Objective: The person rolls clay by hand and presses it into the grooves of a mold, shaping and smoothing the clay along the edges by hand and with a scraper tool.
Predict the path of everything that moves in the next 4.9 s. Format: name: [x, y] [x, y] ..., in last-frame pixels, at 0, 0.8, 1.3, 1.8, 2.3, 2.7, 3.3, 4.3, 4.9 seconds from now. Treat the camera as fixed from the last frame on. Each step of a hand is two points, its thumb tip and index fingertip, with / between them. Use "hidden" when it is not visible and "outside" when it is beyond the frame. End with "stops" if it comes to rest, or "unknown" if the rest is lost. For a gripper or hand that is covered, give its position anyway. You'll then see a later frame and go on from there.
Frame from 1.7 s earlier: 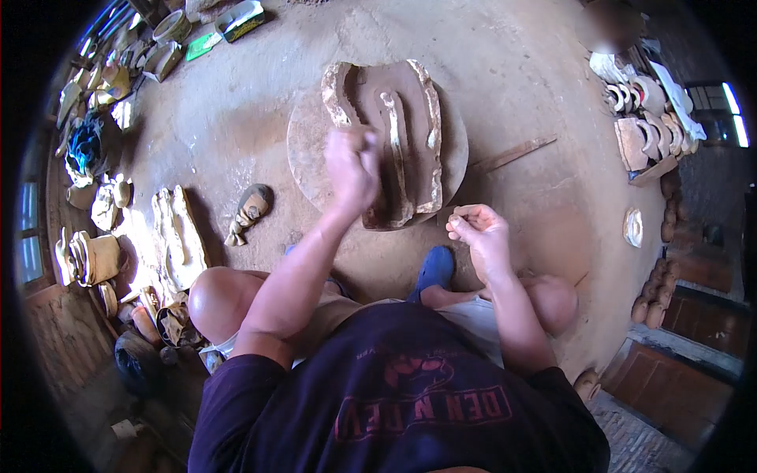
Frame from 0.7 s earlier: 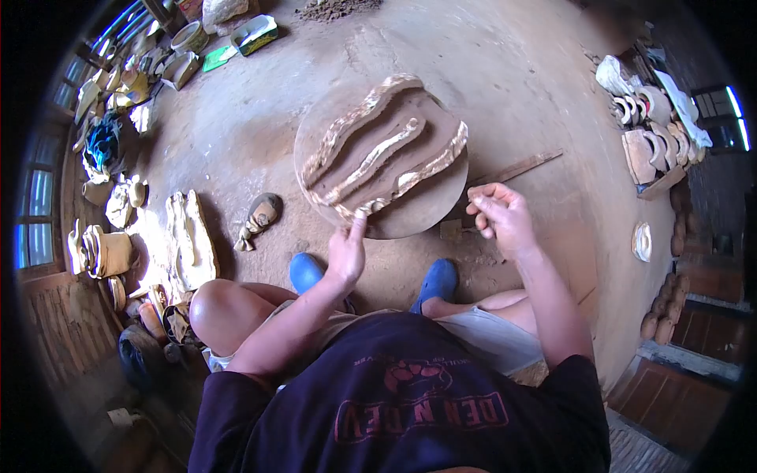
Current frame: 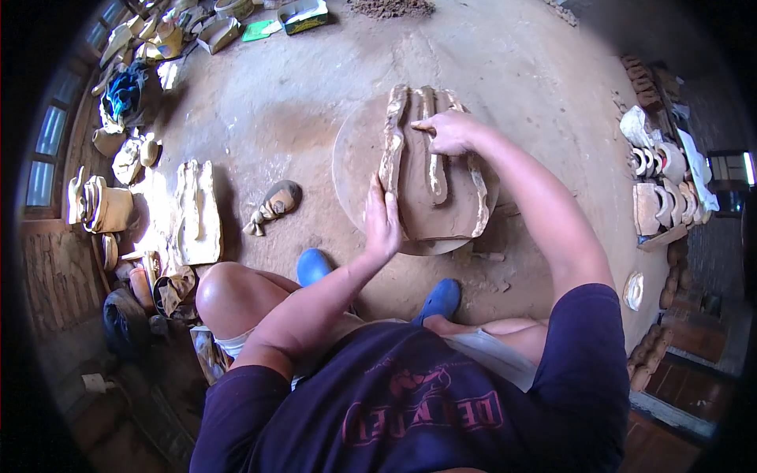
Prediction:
round turntable: [416, 173] [409, 171] [414, 172] [431, 183] [431, 183] [431, 183] [431, 183] [424, 175] [421, 176]
small roll of clay: hidden hidden [464, 199] [444, 222] [464, 262] [461, 259] [438, 254] [371, 177] [363, 159]
left hand: [390, 193]/[372, 174] [368, 160]/[372, 150] [369, 159]/[367, 146] [437, 189]/[451, 189] [433, 209]/[470, 187] [437, 221]/[472, 192] [442, 236]/[440, 253] [381, 179]/[372, 169] [371, 162]/[366, 153]
right hand: [437, 147]/[412, 125] [425, 201]/[404, 172] [457, 211]/[446, 187] [446, 292]/[457, 221] [468, 301]/[490, 216] [467, 269]/[484, 196] [442, 260]/[444, 246] [423, 213]/[446, 203] [428, 209]/[438, 147]

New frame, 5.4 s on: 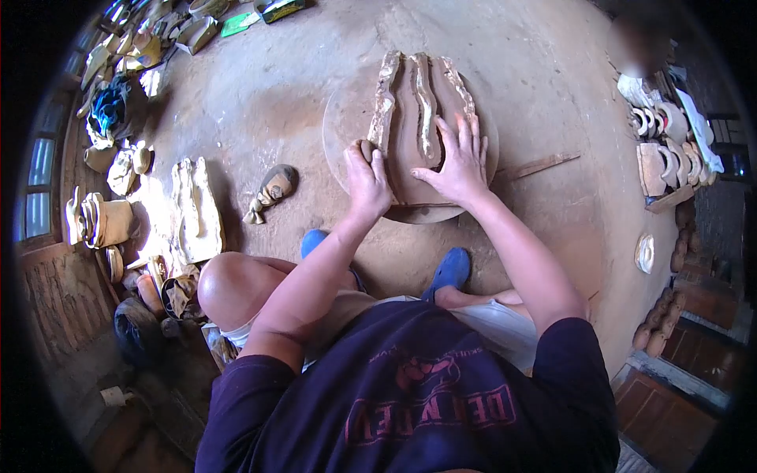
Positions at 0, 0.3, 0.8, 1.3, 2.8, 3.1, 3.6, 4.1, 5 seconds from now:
small roll of clay: [367, 149] [375, 159] [370, 152] [354, 126] [381, 161] [382, 162] [489, 244] [553, 406] hidden
left hand: [376, 153]/[364, 143] [389, 164]/[370, 151] [382, 156]/[367, 145] [363, 129]/[356, 120] [395, 163]/[377, 153] [395, 164]/[377, 154] [465, 225]/[471, 242] [385, 87]/[368, 86] [444, 88]/[435, 72]
right hand: [419, 172]/[441, 118] [421, 164]/[454, 117] [415, 162]/[444, 108] [418, 174]/[415, 107] [470, 213]/[478, 160] [448, 230]/[457, 175] [488, 258]/[497, 241] [551, 405]/[549, 404] [386, 455]/[385, 453]

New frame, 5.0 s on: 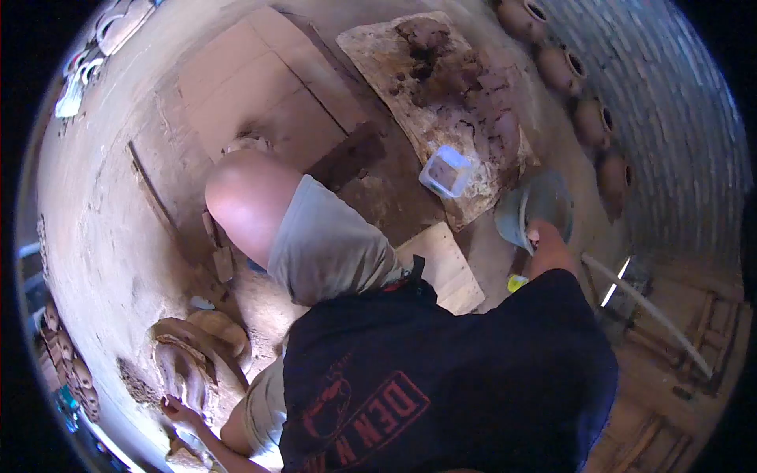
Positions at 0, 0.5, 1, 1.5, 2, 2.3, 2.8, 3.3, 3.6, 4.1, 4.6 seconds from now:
thick coil of clay: hidden [501, 69] [473, 61] [480, 62] [482, 59] [442, 92] [280, 267] [175, 449] [181, 458] [172, 449] [174, 449]
left hand: [162, 394]/[160, 393] [170, 400]/[162, 400] [192, 427]/[184, 428] [192, 432]/[183, 431] [204, 440]/[201, 440] [204, 435]/[202, 434] [142, 421]/[134, 395] [182, 469]/[153, 429] outside/[159, 454] outside/[164, 461] outside/[169, 459]
right hand: [533, 243]/[534, 238] [502, 72]/[515, 79] [488, 65]/[495, 64] [486, 72]/[492, 66] [479, 64]/[490, 64] [426, 72]/[437, 61] [89, 338]/[99, 299] outside/[147, 446] [163, 467]/[139, 435] [137, 444]/[141, 421] [146, 447]/[154, 431]

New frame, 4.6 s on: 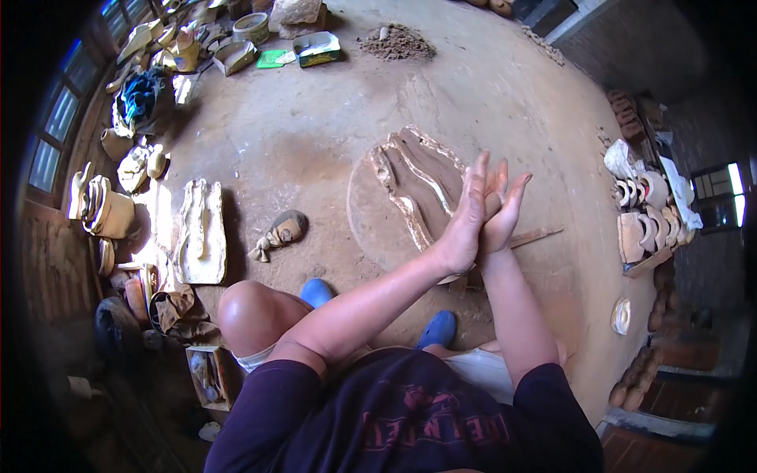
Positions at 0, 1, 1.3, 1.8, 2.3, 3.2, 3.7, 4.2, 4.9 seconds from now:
thick coil of clay: [491, 206] [425, 171] [346, 134] [364, 145] stops
left hand: [474, 190]/[478, 153] [434, 162]/[424, 171] [360, 123]/[360, 134] [374, 140]/[368, 142] [383, 146]/[370, 145] stops
right hand: [533, 180]/[491, 161] [424, 178]/[424, 175] [410, 159]/[413, 156] [387, 154]/[393, 147] [385, 166]/[392, 165] [395, 180]/[404, 183] [405, 190]/[411, 190] [414, 200]/[421, 200] [424, 221]/[429, 220]

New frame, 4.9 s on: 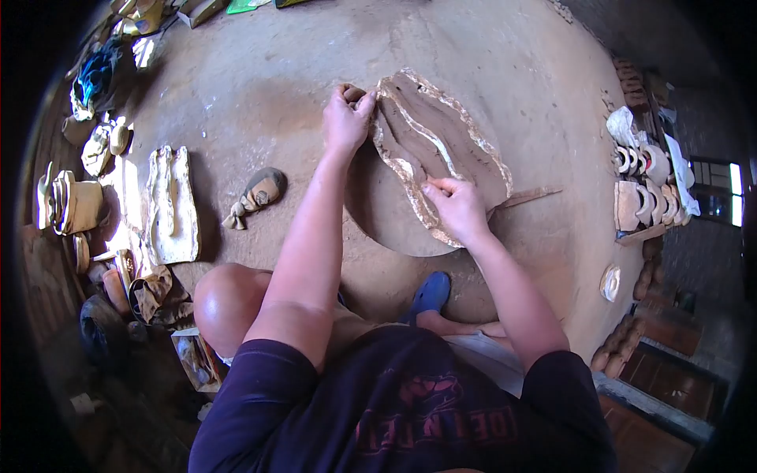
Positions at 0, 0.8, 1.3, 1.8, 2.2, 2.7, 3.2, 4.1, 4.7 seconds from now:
clay-lined plaster mold: [440, 156] [427, 170] [427, 170] [426, 159] [429, 158] [433, 154] [441, 157] [445, 166] [447, 166]
thick coil of clay: [352, 95] [437, 126] [347, 85] [361, 98] [362, 97] [361, 97] [363, 95] [370, 87] [384, 80]
left hand: [373, 92]/[355, 89] [449, 112]/[447, 135] [364, 74]/[363, 86] [369, 101]/[360, 99] [369, 100]/[362, 98] [370, 99]/[361, 97] [371, 97]/[361, 96] [380, 88]/[368, 85] [398, 81]/[386, 72]
right hand: [426, 187]/[430, 184] [441, 138]/[445, 127] [416, 137]/[420, 135] [398, 142]/[408, 142] [410, 157]/[418, 160] [418, 169]/[423, 176] [427, 193]/[431, 187] [438, 223]/[438, 215] [472, 236]/[471, 217]

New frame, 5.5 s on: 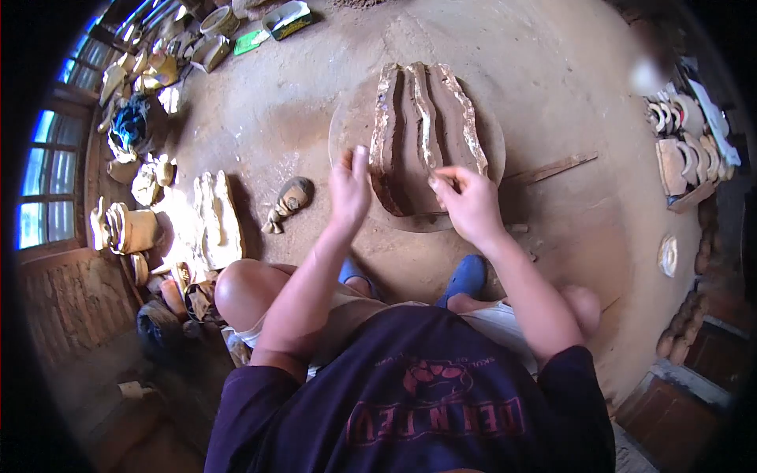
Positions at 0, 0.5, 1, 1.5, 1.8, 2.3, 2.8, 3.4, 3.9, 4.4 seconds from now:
clay-lined plaster mold: [426, 137] [421, 134] [425, 137] [429, 140] [429, 139] [422, 130] [410, 129] [408, 130] [406, 128] [384, 125]
round turntable: [416, 151] [404, 149] [409, 151] [417, 150] [417, 150] [409, 148] [405, 149] [402, 154] [401, 153] [378, 149]
thick coil of clay: [349, 158] [363, 156] [361, 154] [364, 157] [375, 170] [399, 188] hidden hidden hidden [391, 171]
left hand: [364, 148]/[372, 156] [371, 161]/[365, 158] [370, 158]/[365, 155] [371, 161]/[367, 158] [384, 173]/[379, 171] [405, 189]/[402, 192] [433, 202]/[436, 199] [443, 203]/[444, 198] [437, 201]/[439, 194] [389, 158]/[405, 166]
right hand: [432, 187]/[434, 182] [395, 164]/[399, 168] [414, 241]/[412, 193] [435, 243]/[431, 189] [423, 250]/[428, 196] [418, 208]/[429, 176] [405, 180]/[415, 152] [365, 169]/[376, 150] [335, 150]/[340, 142] [393, 167]/[396, 143]

